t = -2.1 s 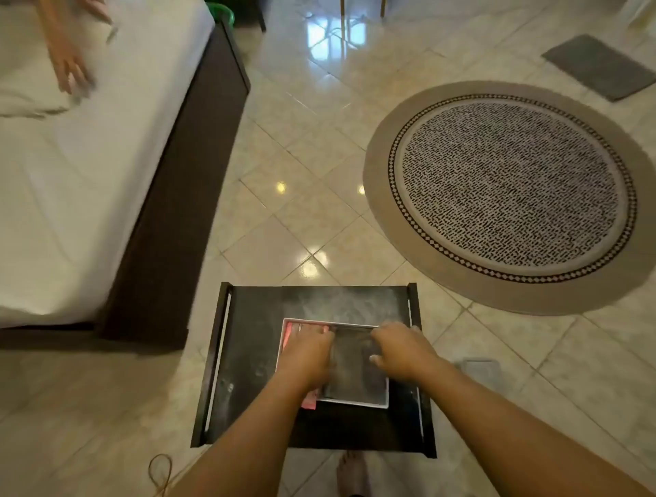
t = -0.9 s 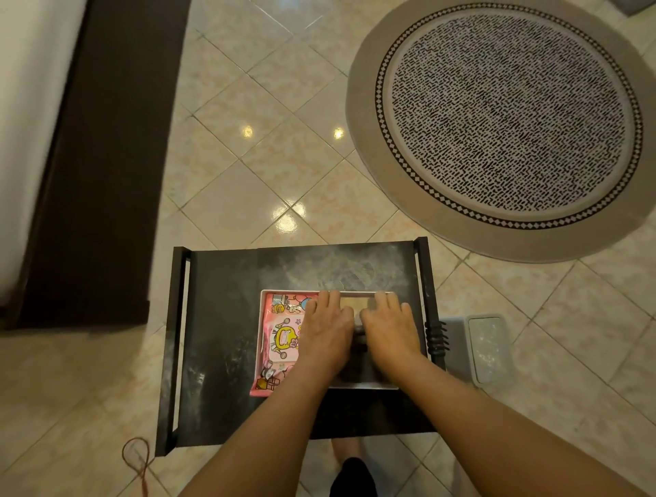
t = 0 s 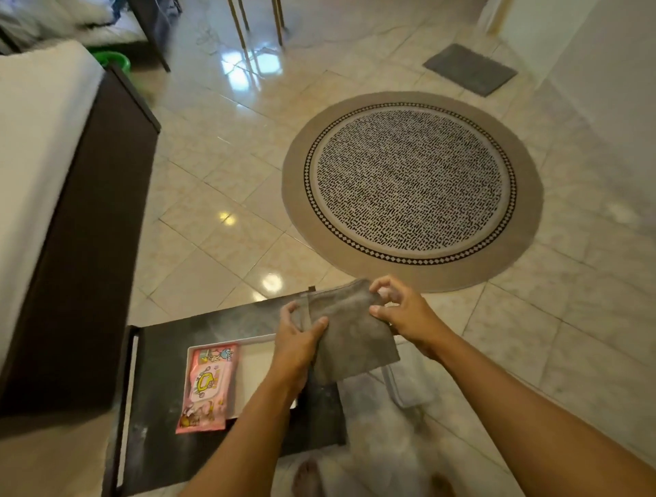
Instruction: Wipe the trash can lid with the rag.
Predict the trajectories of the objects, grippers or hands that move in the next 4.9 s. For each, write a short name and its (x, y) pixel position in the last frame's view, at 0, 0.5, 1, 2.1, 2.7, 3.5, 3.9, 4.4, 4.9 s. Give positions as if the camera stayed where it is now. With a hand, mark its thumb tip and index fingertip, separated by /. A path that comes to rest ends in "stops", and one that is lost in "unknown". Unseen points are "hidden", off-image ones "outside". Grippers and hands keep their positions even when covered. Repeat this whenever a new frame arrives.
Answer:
gray folded rag: (348, 331) (419, 373) (406, 373) (412, 404) (415, 423) stops
small beige lidded trash can: (410, 374) (410, 374) (410, 374) (414, 404) (416, 425) (412, 419) stops
left hand: (327, 316)/(306, 299) (414, 380)/(400, 347) (401, 379)/(391, 355) (417, 405)/(406, 387) (436, 426)/(432, 396) (429, 417)/(426, 392) (431, 415)/(429, 390) (420, 422)/(416, 395) (430, 423)/(430, 399)
right hand: (370, 309)/(368, 296) (452, 378)/(431, 350) (426, 368)/(422, 341) (437, 411)/(429, 371) (439, 433)/(432, 389) (433, 421)/(427, 385) stops

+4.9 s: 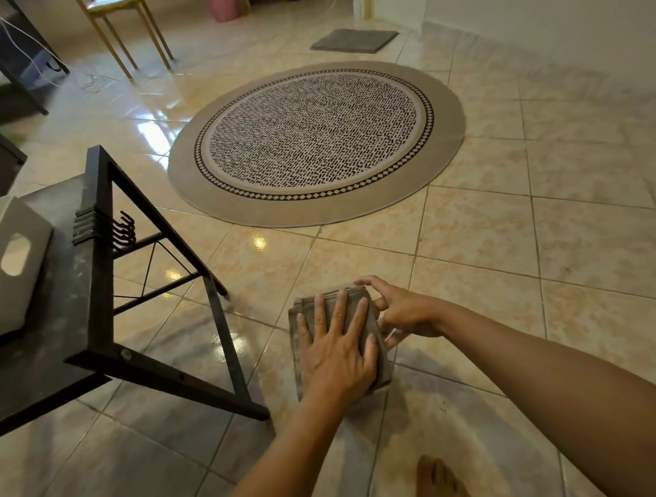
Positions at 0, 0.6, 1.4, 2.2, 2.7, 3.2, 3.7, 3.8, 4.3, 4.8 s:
gray folded rag: (338, 341) (323, 324) (329, 329) (317, 322) (312, 325) (324, 365) (328, 352) (328, 348) (325, 357) (327, 330)
small beige lidded trash can: (341, 341) (336, 338) (336, 336) (331, 334) (332, 335) (336, 331) stops
left hand: (372, 333)/(359, 293) (345, 311)/(335, 277) (361, 320)/(356, 282) (351, 313)/(333, 273) (342, 315)/(322, 277) (353, 358)/(333, 317) (364, 334)/(343, 297) (366, 332)/(343, 294) (361, 346)/(341, 308) (360, 325)/(355, 288)
right hand: (381, 331)/(350, 284) (373, 326)/(353, 279) (374, 328)/(350, 282) (369, 324)/(349, 277) (366, 324)/(349, 276) (367, 323)/(350, 277) (369, 323)/(348, 277) (370, 324)/(350, 277) (365, 323)/(348, 276) (372, 332)/(346, 275)

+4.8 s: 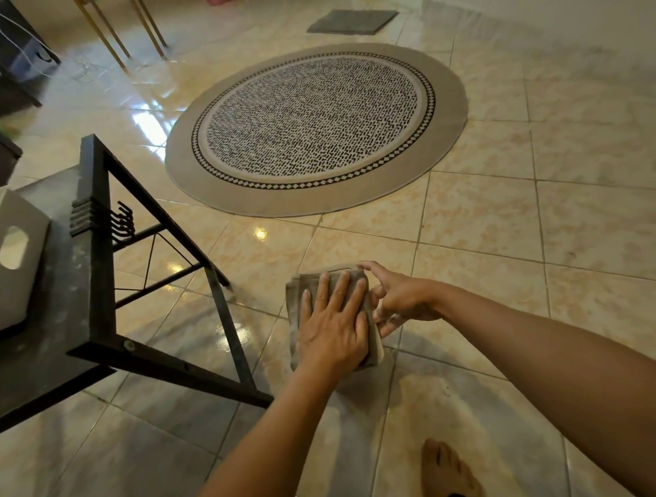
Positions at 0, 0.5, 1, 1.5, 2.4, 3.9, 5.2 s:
gray folded rag: (331, 318) (318, 309) (323, 315) (318, 308) (309, 306) (313, 318) (317, 346)
small beige lidded trash can: (338, 317) (333, 314) (335, 317) (333, 317) (325, 314) stops
left hand: (364, 312)/(358, 275) (349, 296)/(341, 262) (358, 307)/(351, 270) (350, 300)/(340, 264) (346, 302)/(331, 263) (342, 312)/(329, 275) (348, 331)/(331, 294)
right hand: (377, 319)/(349, 263) (369, 316)/(342, 260) (369, 317)/(347, 260) (362, 310)/(344, 260) (356, 305)/(339, 258) (355, 303)/(339, 258) (356, 308)/(342, 259)

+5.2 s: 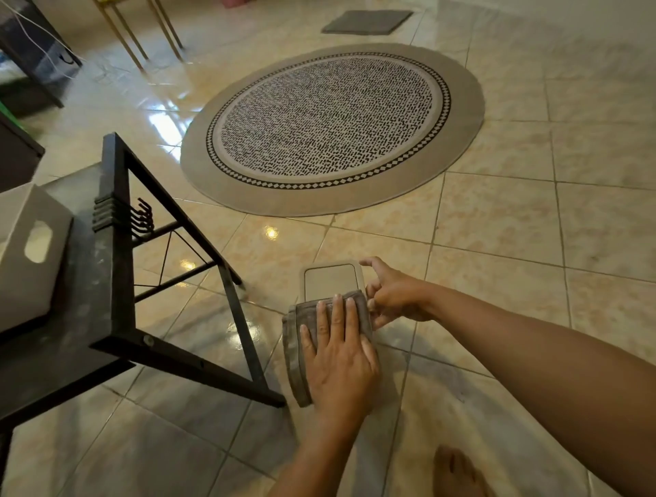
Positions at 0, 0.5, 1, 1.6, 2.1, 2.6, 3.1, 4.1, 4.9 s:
gray folded rag: (330, 346) (327, 324) (320, 313) (323, 311) (324, 309) (328, 307) (322, 308) (290, 317) (331, 323)
small beige lidded trash can: (336, 313) (346, 300) (351, 310) (333, 311) (331, 311) stops
left hand: (362, 332)/(346, 295) (360, 323)/(363, 288) (354, 294)/(343, 261) (354, 305)/(347, 269) (360, 300)/(351, 265) (363, 300)/(356, 264) (355, 299)/(344, 264) (310, 303)/(295, 272) (374, 323)/(368, 285)
right hand: (370, 309)/(356, 260) (375, 256)/(364, 254) (401, 300)/(376, 258) (378, 297)/(359, 264) (381, 309)/(358, 267) (382, 307)/(359, 265) (379, 303)/(356, 262) (376, 299)/(358, 259) (384, 301)/(358, 262)

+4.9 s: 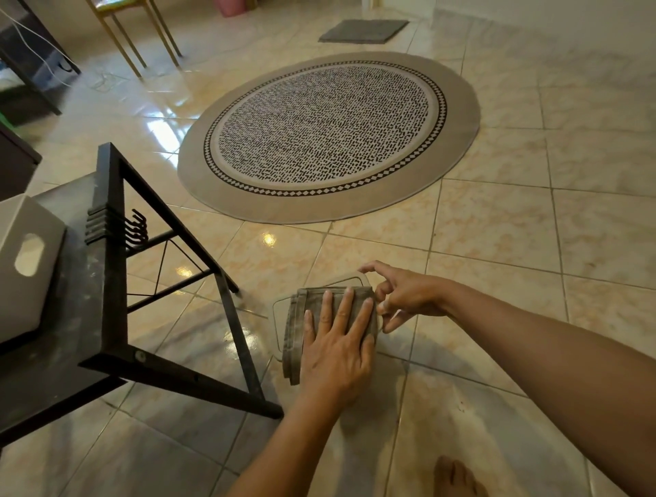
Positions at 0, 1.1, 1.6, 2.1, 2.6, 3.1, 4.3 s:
gray folded rag: (328, 333) (329, 315) (317, 315) (321, 317) (301, 324) (313, 310) (293, 315)
left hand: (372, 333)/(366, 295) (366, 303)/(360, 269) (348, 300)/(340, 267) (360, 307)/(358, 272) (332, 305)/(318, 272) (343, 294)/(332, 261) (320, 291)/(305, 261)
right hand: (382, 311)/(355, 271) (375, 308)/(352, 269) (369, 306)/(351, 267) (372, 308)/(354, 267) (369, 305)/(354, 268) stops

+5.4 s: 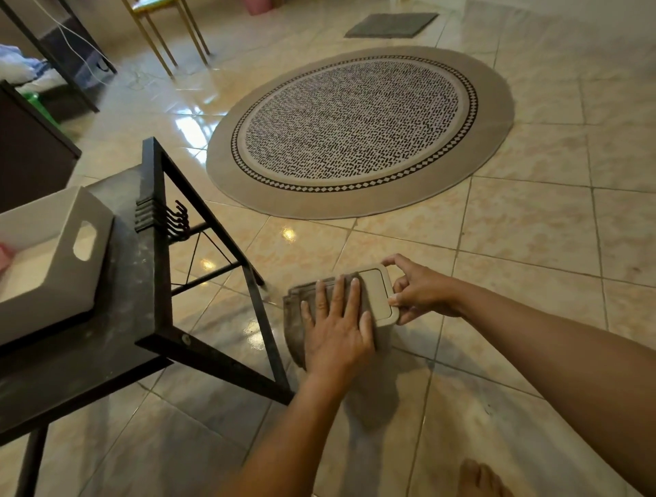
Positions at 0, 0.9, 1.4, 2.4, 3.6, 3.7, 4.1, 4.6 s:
gray folded rag: (328, 323) (328, 316) (329, 308) (313, 314) (328, 298) (328, 298) (332, 302) (339, 311)
small beige lidded trash can: (343, 303) (342, 300) (341, 300) (339, 303) (358, 297) (358, 298) (352, 301) (352, 304)
left hand: (366, 311)/(350, 276) (360, 314)/(358, 279) (363, 293)/(358, 259) (337, 294)/(317, 264) (353, 288)/(350, 256) (353, 287)/(350, 256) (356, 282)/(344, 253) (369, 300)/(360, 265)
right hand: (390, 301)/(377, 264) (391, 312)/(375, 259) (393, 309)/(374, 259) (392, 307)/(375, 259) (396, 296)/(389, 285) (394, 298)/(381, 269) (389, 313)/(375, 266) (385, 314)/(363, 262)

